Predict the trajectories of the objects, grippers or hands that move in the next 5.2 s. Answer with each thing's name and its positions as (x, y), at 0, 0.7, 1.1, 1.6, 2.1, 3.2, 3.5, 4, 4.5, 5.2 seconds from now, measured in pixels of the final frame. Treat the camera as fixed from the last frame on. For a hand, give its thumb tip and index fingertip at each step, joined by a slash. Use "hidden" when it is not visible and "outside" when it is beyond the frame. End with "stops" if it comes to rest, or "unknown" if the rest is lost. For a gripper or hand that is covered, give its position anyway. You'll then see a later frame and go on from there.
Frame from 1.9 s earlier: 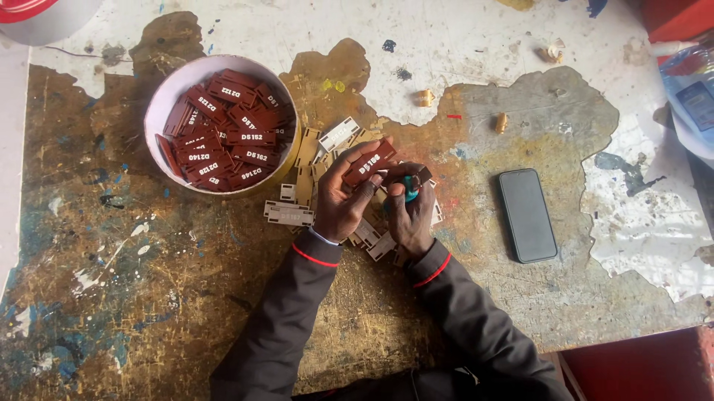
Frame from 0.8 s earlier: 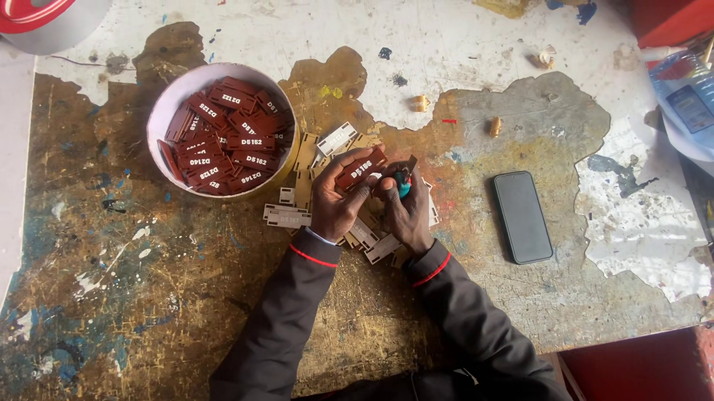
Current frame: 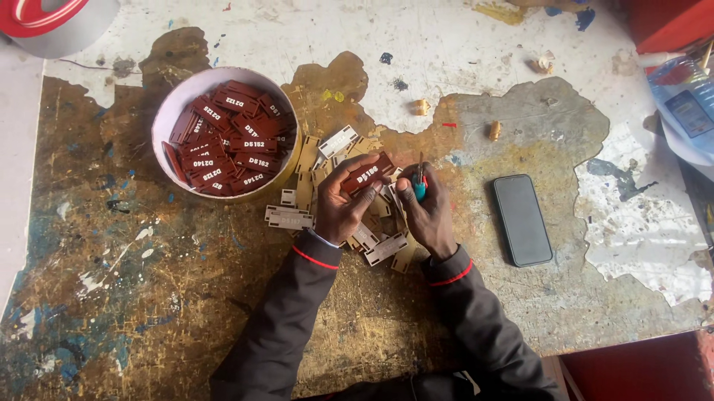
maroon tag with white lettering: (367, 174) (396, 176) (408, 173) (409, 175) (412, 175) (409, 176) (409, 174) (393, 165) (356, 152) (362, 139)
teal utility knife: (421, 184) (425, 198) (429, 199) (426, 203) (433, 199) (474, 190) (474, 186) (475, 180) (393, 168) (388, 146)
black smartphone: (522, 221) (522, 221) (522, 221) (522, 221) (522, 221) (522, 221) (521, 217) (493, 193) stops
left hand: (381, 182)/(377, 155) (400, 185)/(407, 159) (402, 189)/(417, 156) (405, 190)/(420, 165) (404, 188)/(423, 160) (408, 194)/(417, 160) (410, 192)/(417, 156) (395, 182)/(400, 146) (357, 162)/(363, 133) (364, 155)/(375, 118)
right hand: (400, 179)/(401, 179) (402, 200)/(415, 197) (406, 199)/(419, 196) (403, 202)/(415, 197) (412, 199)/(424, 196) (449, 198)/(471, 189) (496, 229)/(540, 187) (438, 189)/(467, 155) (371, 165)/(381, 162) (392, 147)/(376, 151)

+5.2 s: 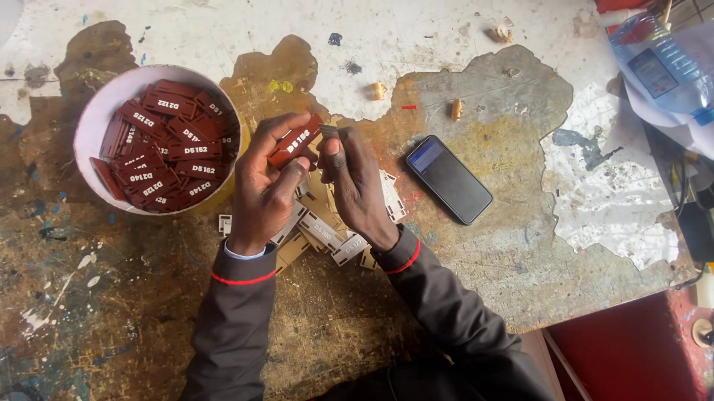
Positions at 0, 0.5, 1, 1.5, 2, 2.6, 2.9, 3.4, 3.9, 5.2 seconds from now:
maroon tag with white lettering: (297, 140) (287, 144) (294, 144) (299, 147) (306, 151) (294, 146) (299, 149) (312, 154) (295, 147) (271, 140)
teal utility knife: (331, 143) (427, 139) (456, 133) hidden hidden hidden hidden (405, 152) (352, 186) (306, 147)
left hand: (301, 157)/(307, 115) (291, 159)/(298, 126) (300, 158)/(306, 127) (303, 160)/(311, 130) (310, 168)/(319, 135) (297, 162)/(306, 130) (302, 165)/(313, 133) (313, 171)/(326, 140) (298, 163)/(307, 132) (267, 161)/(280, 118)
right hand: (335, 144)/(321, 148) (420, 148)/(423, 157) (431, 161)/(459, 146) (419, 179)/(448, 149) (381, 145)/(369, 151) (418, 182)/(445, 156) (414, 183)/(441, 154) (378, 172)/(399, 149) (330, 173)/(337, 171) (306, 148)/(300, 159)

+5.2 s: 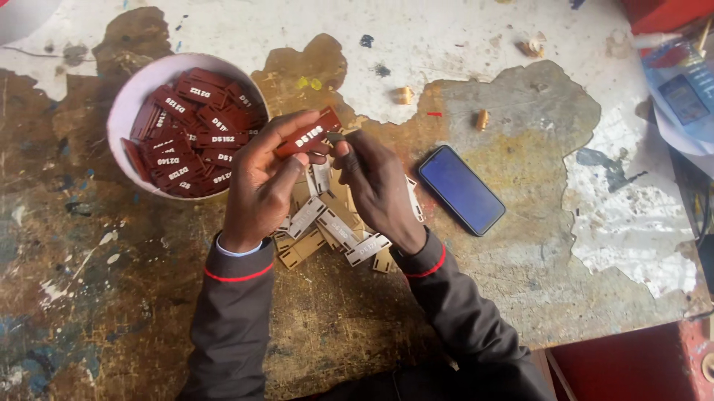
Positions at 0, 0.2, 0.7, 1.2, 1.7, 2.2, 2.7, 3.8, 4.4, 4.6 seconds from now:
maroon tag with white lettering: (308, 135) (305, 136) (298, 129) (300, 126) (307, 128) (293, 124) (271, 119) (308, 134) stops
teal utility knife: (339, 145) (334, 146) (317, 148) (316, 145) (317, 146) (321, 154) (327, 158) (330, 210) stops
left hand: (302, 156)/(319, 114) (301, 156)/(315, 117) (283, 149)/(302, 113) (282, 144)/(299, 111) (288, 146)/(306, 115) (294, 150)/(293, 102) (276, 146)/(267, 96) (290, 160)/(302, 118) (292, 163)/(305, 123) (292, 163)/(305, 123)
right hand: (340, 146)/(331, 157) (337, 147)/(332, 160) (315, 151)/(319, 163) (315, 149)/(321, 161) (316, 152)/(322, 166) (316, 161)/(321, 169) (321, 160)/(317, 162) (317, 173)/(313, 194) stops

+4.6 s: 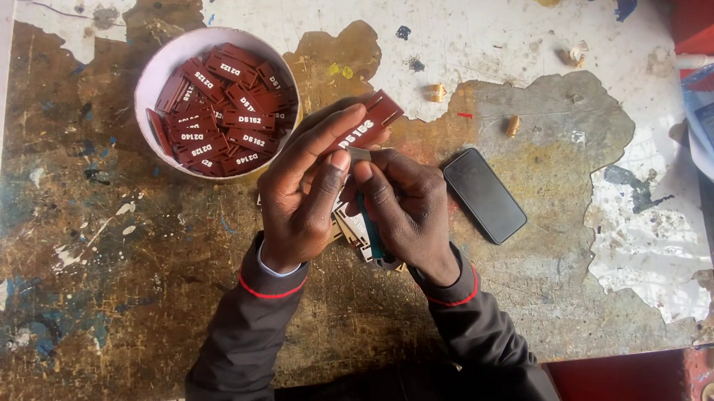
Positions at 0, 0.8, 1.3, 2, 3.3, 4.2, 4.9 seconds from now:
teal utility knife: (370, 208) (371, 210) (372, 211) (372, 211) (381, 177) (369, 183) (396, 179)
left hand: (339, 154)/(358, 113) (339, 156)/(357, 114) (342, 158)/(359, 118) (340, 158)/(360, 121) (336, 151)/(358, 110) (335, 148)/(359, 114) (343, 163)/(343, 98)
right hand: (360, 168)/(352, 192) (362, 171)/(350, 184) (362, 170)/(350, 183) (363, 171)/(348, 179) (357, 167)/(348, 173) (362, 159)/(350, 176) (361, 166)/(350, 165)

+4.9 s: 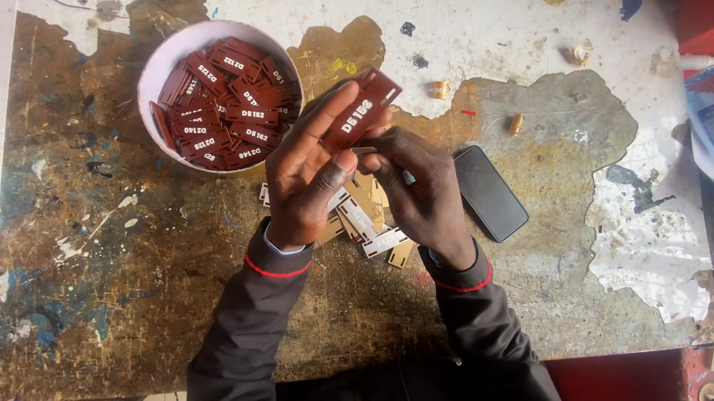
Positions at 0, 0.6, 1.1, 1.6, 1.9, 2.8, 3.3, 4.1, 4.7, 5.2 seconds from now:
maroon tag with white lettering: (360, 113) (342, 112) (351, 111) (356, 117) (355, 110) (321, 94) (332, 122) stops
teal utility knife: (402, 173) (393, 166) (402, 163) (384, 146) (395, 157) (375, 140) (377, 152) stops
left hand: (349, 156)/(350, 90) (354, 147)/(333, 90) (351, 144)/(348, 93) (343, 136)/(360, 100) (343, 138)/(349, 89) (324, 121)/(314, 91) (334, 144)/(320, 114) stops
right hand: (367, 159)/(356, 159) (359, 159)/(364, 164) (374, 149)/(363, 157) (373, 146)/(367, 157) (374, 150)/(368, 134) (361, 139)/(363, 111) (359, 157)/(344, 138) (362, 158)/(346, 143) (360, 158)/(344, 141) (356, 157)/(342, 142)

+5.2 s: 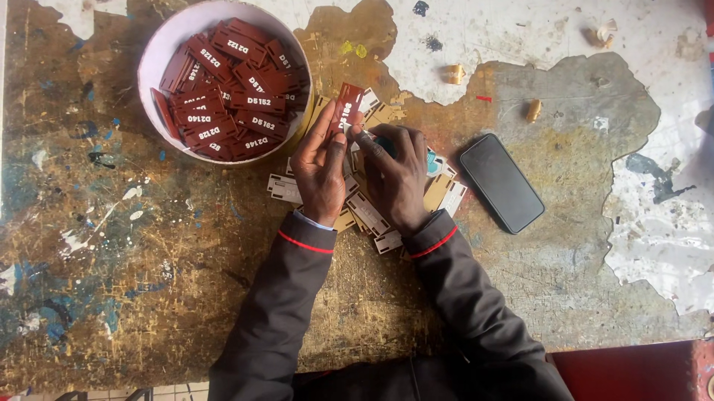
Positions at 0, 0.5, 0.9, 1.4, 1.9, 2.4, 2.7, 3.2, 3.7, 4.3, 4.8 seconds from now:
right hand: (368, 147)/(354, 132) (368, 147)/(355, 132) (367, 148)/(353, 134) (369, 151)/(353, 133) (370, 148)/(354, 130) (368, 150)/(350, 132) (369, 149)/(351, 131) (368, 150)/(350, 133) (369, 149)/(353, 133) (369, 148)/(352, 130) (380, 145)/(374, 122)

